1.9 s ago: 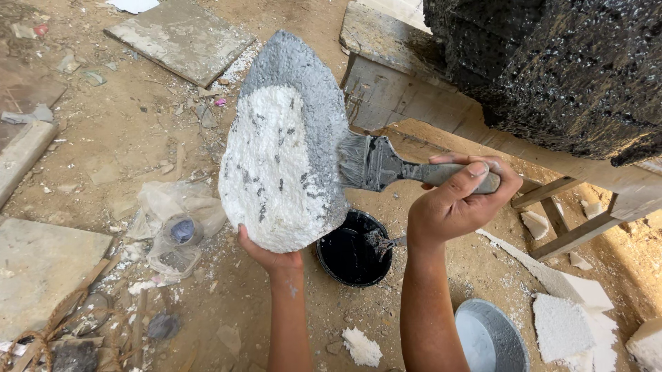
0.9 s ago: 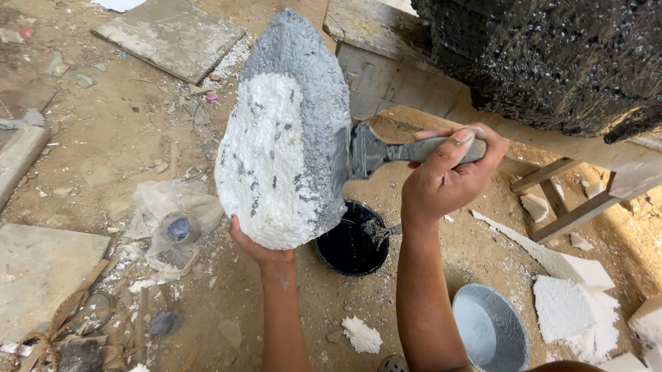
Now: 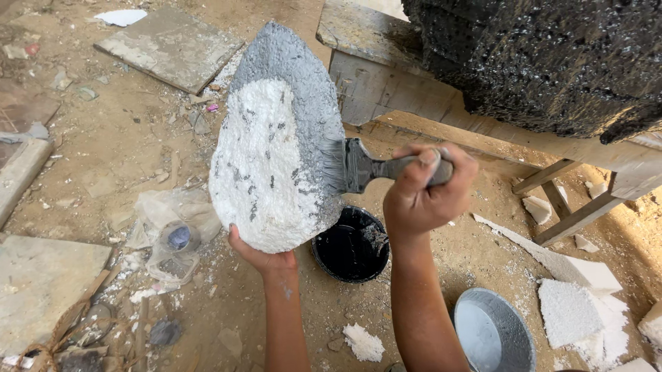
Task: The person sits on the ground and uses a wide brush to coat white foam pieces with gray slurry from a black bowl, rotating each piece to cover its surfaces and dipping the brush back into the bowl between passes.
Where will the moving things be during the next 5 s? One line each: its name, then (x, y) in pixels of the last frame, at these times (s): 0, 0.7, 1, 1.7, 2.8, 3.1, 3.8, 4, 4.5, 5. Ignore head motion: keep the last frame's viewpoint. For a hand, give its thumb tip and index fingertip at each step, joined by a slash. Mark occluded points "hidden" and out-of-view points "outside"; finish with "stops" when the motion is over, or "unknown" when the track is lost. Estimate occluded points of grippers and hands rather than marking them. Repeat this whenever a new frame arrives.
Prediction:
white foam piece with gray coating: (277, 143) (275, 146) (287, 146) (281, 149) (271, 134) (271, 136) (246, 145) (250, 142) (264, 142) (272, 145)
wide gray paintbrush: (383, 168) (434, 170) (414, 152) (413, 158) (440, 17) (400, 113) (383, 130) (417, 106) (410, 131) (418, 152)
left hand: (231, 228)/(242, 196) (225, 226)/(237, 196) (231, 226)/(244, 191) (226, 226)/(235, 190) (223, 222)/(233, 191) (224, 223)/(231, 193) (200, 237)/(204, 205) (201, 235)/(205, 202) (231, 241)/(234, 210) (237, 235)/(240, 211)
right hand: (446, 160)/(446, 156) (517, 179)/(521, 174) (483, 171)/(486, 168) (470, 162)/(477, 158) (572, 5)/outside (460, 139)/(480, 96) (424, 147)/(434, 137) (448, 127)/(452, 123) (484, 100)/(486, 93) (436, 133)/(439, 125)

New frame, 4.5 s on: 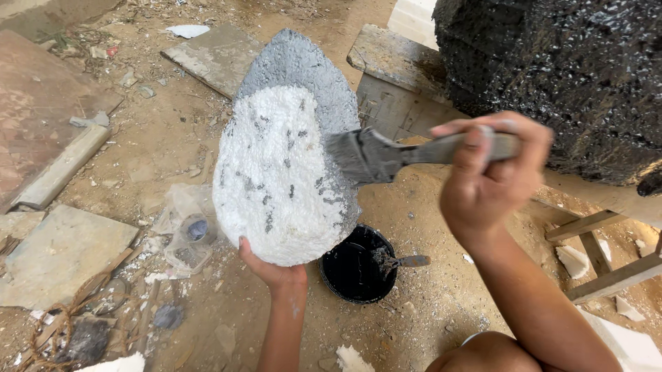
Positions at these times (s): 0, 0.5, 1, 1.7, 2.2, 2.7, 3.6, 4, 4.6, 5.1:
white foam piece with gray coating: (287, 152) (293, 156) (292, 157) (303, 163) (282, 159) (282, 168) (296, 174) (303, 162) (304, 159) (309, 160)
wide gray paintbrush: (414, 154) (420, 176) (413, 190) (411, 209) (398, 196) (406, 200) (399, 206) (402, 201) (429, 211) (430, 210)
left hand: (240, 240)/(250, 212) (246, 235)/(255, 213) (247, 234)/(256, 217) (250, 231)/(264, 214) (256, 250)/(262, 228) (259, 252)/(266, 233) (256, 243)/(272, 224) (263, 243)/(277, 225) stops
right hand: (489, 131)/(495, 125) (439, 159)/(445, 152) (458, 193)/(457, 181) (445, 213)/(486, 191) (446, 177)/(459, 167) (438, 184)/(466, 172) (414, 203)/(423, 198) (448, 207)/(474, 197) (447, 199)/(458, 191) (458, 210)/(484, 195)

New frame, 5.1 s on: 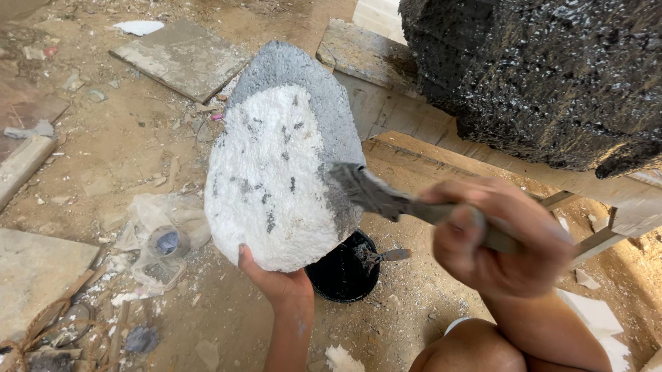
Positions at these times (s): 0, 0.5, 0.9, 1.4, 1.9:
white foam piece with gray coating: (283, 160) (281, 159) (294, 154) (301, 155) (302, 156)
wide gray paintbrush: (416, 208) (424, 205) (408, 189) (413, 201) (416, 185)
left hand: (244, 250)/(254, 230) (241, 247)/(250, 226) (245, 248)/(250, 221) (244, 243)/(251, 216) (240, 236)/(247, 210)
right hand: (443, 206)/(468, 189) (449, 188)/(460, 175) (454, 184)/(466, 176) (485, 208)/(506, 189) (447, 175)/(471, 164)

